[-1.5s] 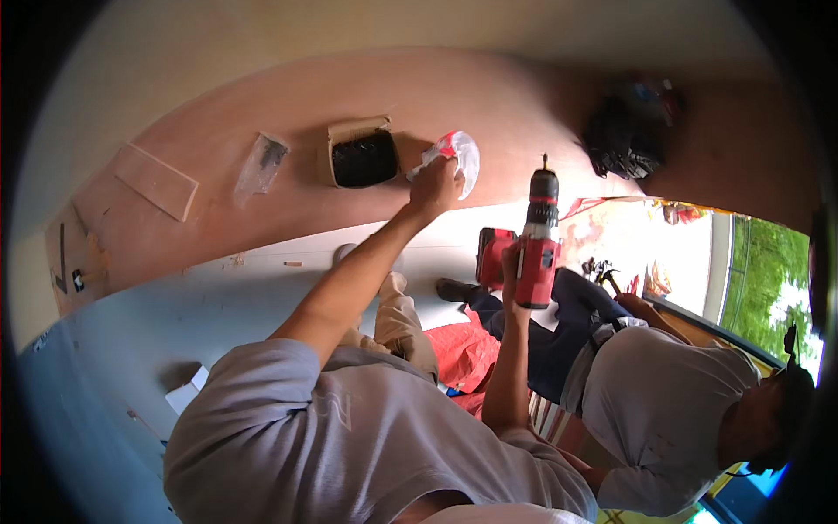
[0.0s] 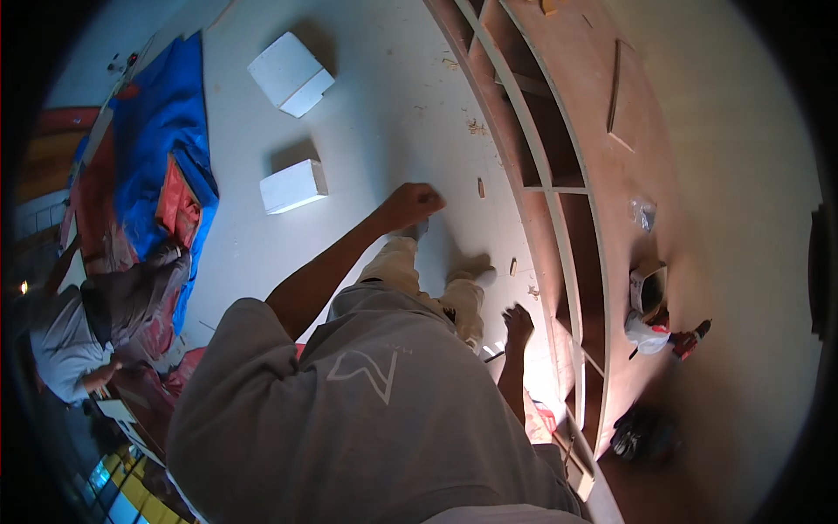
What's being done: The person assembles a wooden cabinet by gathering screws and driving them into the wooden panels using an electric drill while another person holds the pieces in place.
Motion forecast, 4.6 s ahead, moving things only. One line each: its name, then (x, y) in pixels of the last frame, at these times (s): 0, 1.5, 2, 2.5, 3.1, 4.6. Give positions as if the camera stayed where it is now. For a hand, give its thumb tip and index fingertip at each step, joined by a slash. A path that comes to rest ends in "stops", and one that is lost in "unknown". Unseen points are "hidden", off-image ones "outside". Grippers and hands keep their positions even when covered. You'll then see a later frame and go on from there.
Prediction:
left hand: (442, 202)/(439, 206) (331, 210)/(330, 207) (274, 195)/(272, 197) (274, 183)/(270, 192) (256, 214)/(258, 217) (331, 164)/(328, 167)
right hand: (514, 309)/(515, 303) (389, 366)/(392, 363) (409, 283)/(414, 279) (396, 262)/(405, 260) (368, 215)/(379, 211) (469, 263)/(467, 261)

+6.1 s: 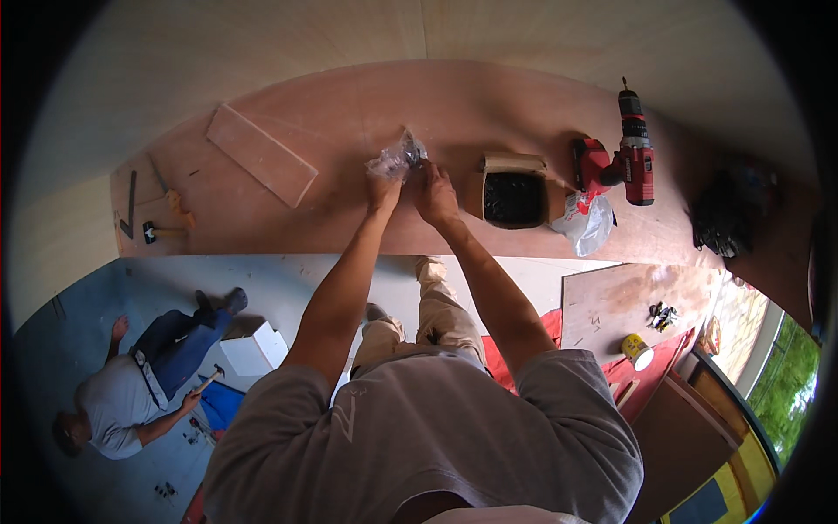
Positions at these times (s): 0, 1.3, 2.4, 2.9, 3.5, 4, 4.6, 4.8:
red cordless drill: (628, 162) (628, 162) (635, 147) (686, 146) (526, 386) (509, 414) hidden hidden
black screw: hidden (223, 259) (166, 317) (175, 297) (299, 266) hidden hidden hidden
left hand: (404, 167)/(399, 161) (225, 269)/(223, 251) (172, 322)/(171, 318) (181, 305)/(176, 294) (292, 270)/(297, 258) (398, 329)/(403, 325) (571, 396)/(572, 390) (588, 413)/(585, 409)
right hand: (419, 179)/(428, 160) (584, 208)/(587, 196) (617, 136)/(631, 133) (613, 144)/(631, 140) (508, 381)/(524, 368) (493, 412)/(507, 405) (527, 420)/(528, 415) (528, 407)/(530, 403)

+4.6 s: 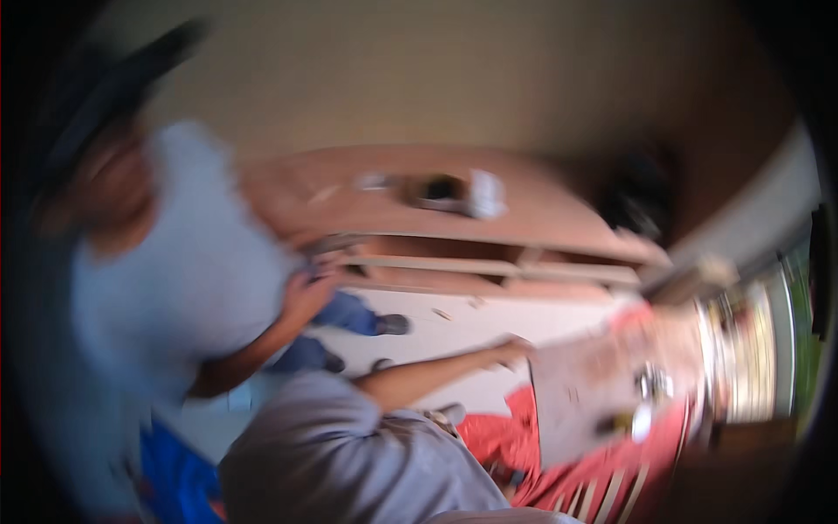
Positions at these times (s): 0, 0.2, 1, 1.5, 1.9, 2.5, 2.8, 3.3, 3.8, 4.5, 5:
red cordless drill: hidden hidden (493, 469) (454, 500) (464, 495) (524, 458) (526, 464) (522, 473) (552, 442) (568, 438) (585, 443)
left hand: (520, 356)/(522, 357) (546, 365)/(544, 368) (421, 418)/(415, 416) (354, 385)/(348, 386) (357, 394)/(354, 397) (459, 343)/(456, 347) (462, 352)/(458, 356) (474, 338)/(470, 341) (529, 293)/(523, 298) (537, 303)/(531, 306) (556, 313)/(549, 316)
right hand: (495, 448)/(497, 446) (496, 441)/(499, 439) (472, 481)/(475, 484) (433, 508)/(436, 510) (438, 500)/(445, 506) (498, 463)/(497, 469) (499, 470)/(499, 473) (489, 477)/(488, 486) (521, 444)/(515, 451) (542, 443)/(538, 449) (561, 451)/(557, 455)

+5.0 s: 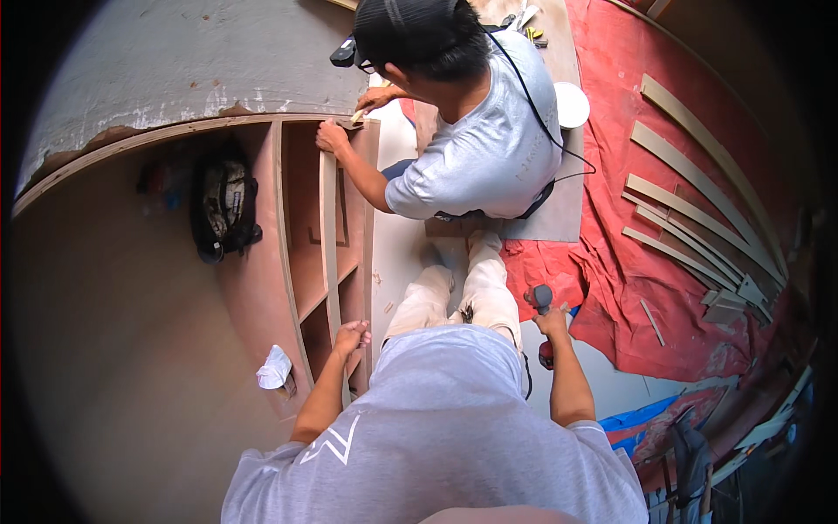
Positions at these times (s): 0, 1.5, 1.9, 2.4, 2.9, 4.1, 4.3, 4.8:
red cordless drill: (541, 303) hidden hidden (467, 335) (466, 363) (561, 371) (611, 358) (734, 233)
left hand: (365, 323)/(369, 325) (335, 372)/(337, 370) (291, 392)/(291, 390) (285, 347)/(290, 342) (289, 351)/(285, 345) (486, 347)/(501, 335) (557, 306)/(569, 283) (644, 142)/(644, 142)
right hand: (537, 318)/(545, 311) (542, 302)/(549, 301) (474, 311)/(484, 306) (456, 348)/(470, 342) (457, 380)/(466, 375) (544, 382)/(554, 375) (590, 370)/(600, 363) (722, 255)/(727, 239)

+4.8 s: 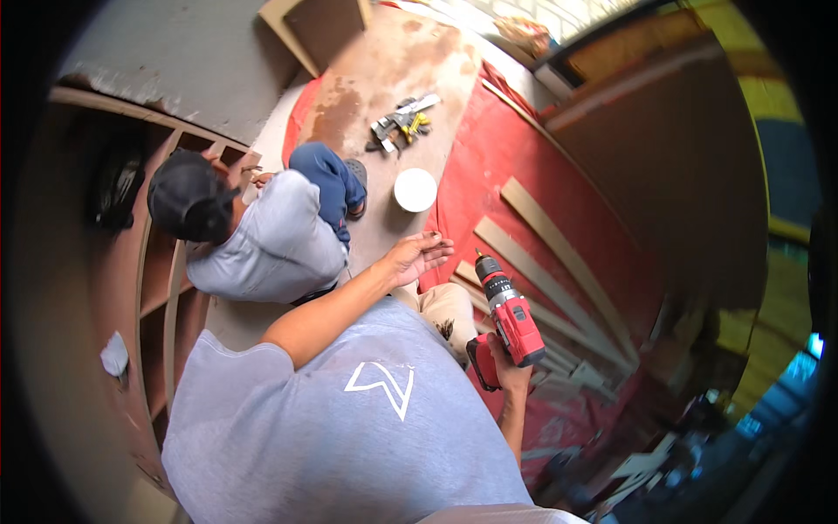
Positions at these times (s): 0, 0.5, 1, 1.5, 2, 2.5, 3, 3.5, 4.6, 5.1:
red cordless drill: (511, 321) (485, 115) (423, 31) (317, 24) (282, 83) (268, 97) (260, 99) (256, 98) (257, 99) (248, 108)
left hand: (439, 235)/(442, 235) (393, 106)/(400, 102) (342, 70)/(342, 67) (264, 73)/(267, 68) (234, 117)/(236, 114) (233, 131)/(231, 136) (230, 131)/(228, 138) (225, 127)/(226, 136) (231, 140)/(231, 141) (230, 139)/(231, 138)
right hand: (493, 337)/(503, 325) (501, 132)/(490, 118) (448, 33)/(429, 28) (339, 21)/(325, 25) (292, 95)/(286, 95) (273, 109)/(273, 110) (266, 108)/(261, 111) (264, 107)/(259, 110) (266, 107)/(260, 110) (258, 116)/(253, 119)

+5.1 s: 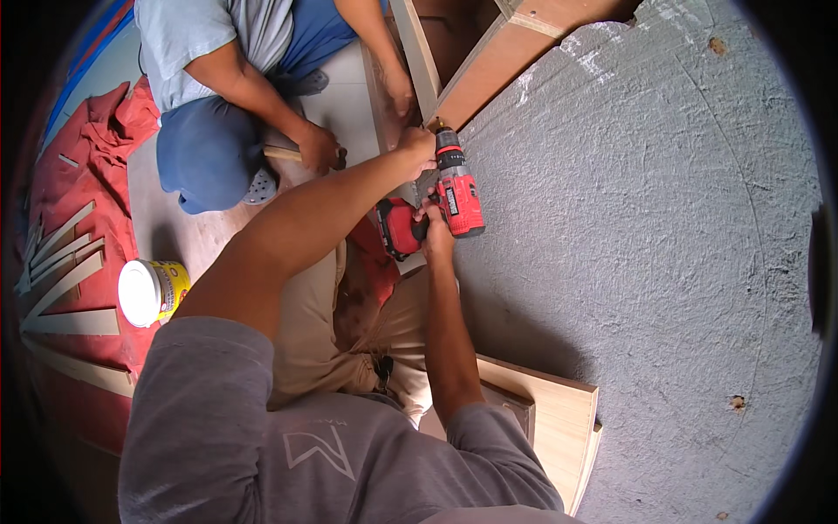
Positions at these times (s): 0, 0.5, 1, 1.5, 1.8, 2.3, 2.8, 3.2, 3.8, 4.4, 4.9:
right hand: (426, 200)/(431, 191) (427, 209)/(431, 202) (426, 204)/(430, 193) (422, 205)/(426, 198) (421, 207)/(426, 195) (426, 203)/(428, 194) (423, 206)/(424, 207) (432, 200)/(425, 202) stops

